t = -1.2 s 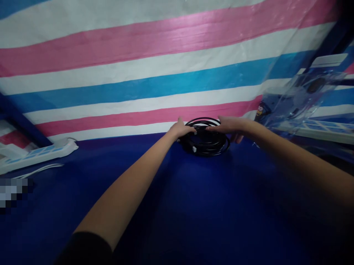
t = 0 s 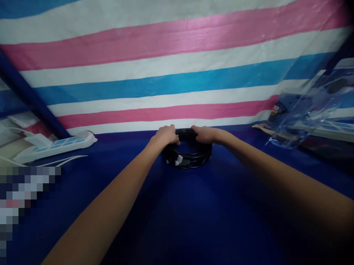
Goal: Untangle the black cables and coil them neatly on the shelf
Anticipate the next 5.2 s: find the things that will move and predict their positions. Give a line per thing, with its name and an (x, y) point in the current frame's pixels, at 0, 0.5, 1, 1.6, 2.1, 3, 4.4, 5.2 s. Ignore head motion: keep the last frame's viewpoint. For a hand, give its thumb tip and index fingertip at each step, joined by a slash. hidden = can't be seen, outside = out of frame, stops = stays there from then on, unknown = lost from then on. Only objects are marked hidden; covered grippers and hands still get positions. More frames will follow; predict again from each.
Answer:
bundle of black cables: (187, 150) (187, 149) (194, 146) (194, 144) (198, 146) (203, 147) (217, 125) (109, 122)
left hand: (179, 144)/(174, 135) (180, 138)/(174, 133) (172, 168)/(189, 151) (197, 166)/(187, 157) (190, 165)/(189, 153) (212, 162)/(198, 142) (226, 148)/(224, 139) (125, 121)/(123, 124)
right hand: (197, 141)/(190, 133) (197, 139)/(192, 132) (189, 138)/(180, 129) (189, 139)/(183, 134) (209, 129)/(204, 125) (217, 150)/(211, 150) (222, 133)/(213, 132) (273, 106)/(257, 112)

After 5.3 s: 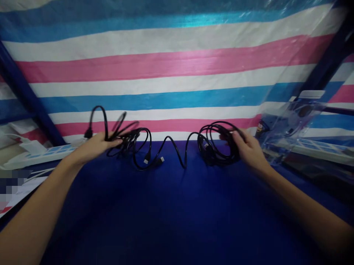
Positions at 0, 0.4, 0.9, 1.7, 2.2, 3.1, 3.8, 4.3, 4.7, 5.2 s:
bundle of black cables: (113, 137) (128, 141) (110, 143) (76, 154) (88, 149) (104, 137) (100, 141) stops
black cable with silver plugs: (225, 143) (215, 142) (204, 148) (254, 139) (215, 148) (186, 151) (170, 170) (167, 162) (172, 172) (188, 184)
black cable with silver plugs: (160, 149) (163, 148) (163, 146) (153, 145) (155, 144) (129, 145) (126, 147) stops
left hand: (128, 140)/(130, 134) (129, 131)/(126, 135) (153, 147)/(154, 136) (115, 131)/(100, 115) (144, 138)/(141, 126) (114, 130)/(118, 131) (156, 158)/(156, 150) (153, 147)/(146, 150) (161, 155)/(158, 148) (173, 171)/(177, 158)

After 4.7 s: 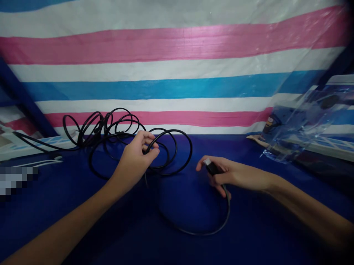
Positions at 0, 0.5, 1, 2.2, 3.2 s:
black cable with silver plugs: (171, 169) (191, 184) (195, 190) (195, 172) (196, 174)
left hand: (159, 150)/(156, 142) (173, 169)/(178, 153) (177, 163)/(184, 161) (184, 169)/(175, 155) (197, 201)/(204, 210)
right hand: (209, 182)/(198, 171) (203, 155)/(200, 147) (194, 161)/(196, 168) (204, 154)/(198, 145) (214, 151)/(214, 119)

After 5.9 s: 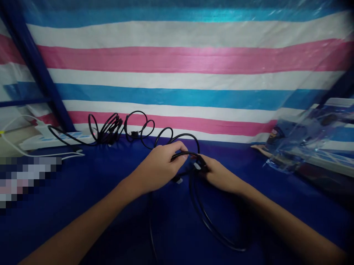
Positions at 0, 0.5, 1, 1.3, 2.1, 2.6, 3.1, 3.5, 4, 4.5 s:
black cable with silver plugs: (205, 195) (223, 177) (221, 185) (188, 189) (201, 159) (212, 165) (213, 156) (200, 152) (215, 160) (215, 168)
left hand: (187, 155)/(188, 159) (188, 161)/(185, 164) (198, 153)/(190, 145) (204, 170)/(201, 166) (168, 134)/(187, 155) (189, 147)/(185, 170) (192, 149)/(205, 166) (173, 135)/(187, 164) (192, 148)/(179, 173) (199, 153)/(195, 179)
right hand: (203, 171)/(188, 154) (227, 150)/(222, 139) (219, 159)/(212, 148) (206, 177)/(201, 174) (210, 151)/(211, 151) (220, 161)/(216, 147) (226, 144)/(219, 149) (213, 150)/(206, 154) (216, 159)/(217, 156) (209, 169)/(206, 174)

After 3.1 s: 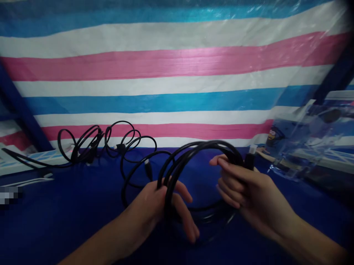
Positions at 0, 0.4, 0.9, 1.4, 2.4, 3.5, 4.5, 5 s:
black cable with silver plugs: (202, 180) (186, 174) (205, 186) (206, 202) (210, 177) (189, 208) (196, 204) (161, 216)
left hand: (167, 177)/(192, 199) (145, 153)/(164, 199) (172, 170)/(156, 211) (179, 182)/(177, 222) (165, 169)/(164, 169) (178, 176)/(184, 179) (174, 186)/(173, 192) (179, 214)/(174, 218)
right hand: (219, 160)/(210, 166) (204, 168)/(196, 172) (209, 182)/(209, 178) (198, 202)/(195, 211) (231, 161)/(220, 166) (195, 222)/(184, 220) (201, 204)/(178, 181) (182, 251)/(157, 213)

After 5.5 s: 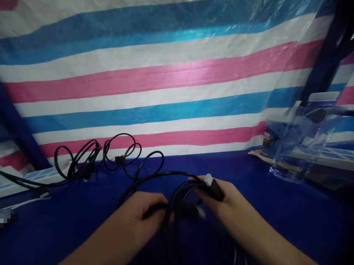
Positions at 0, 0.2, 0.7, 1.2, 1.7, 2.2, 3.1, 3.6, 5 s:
black cable with silver plugs: (191, 202) (198, 206) (212, 231) (248, 223) (226, 195) (204, 204) (202, 212) (212, 205) (216, 164)
black cable with silver plugs: (143, 175) (147, 176) (134, 176) stops
right hand: (195, 186)/(190, 186) (206, 183)/(199, 164) (230, 200)/(180, 149) (251, 178)/(229, 171) (226, 199)/(214, 187) (203, 192)/(201, 193) (201, 194)/(207, 197) (207, 182)/(203, 177) (231, 158)/(227, 155)

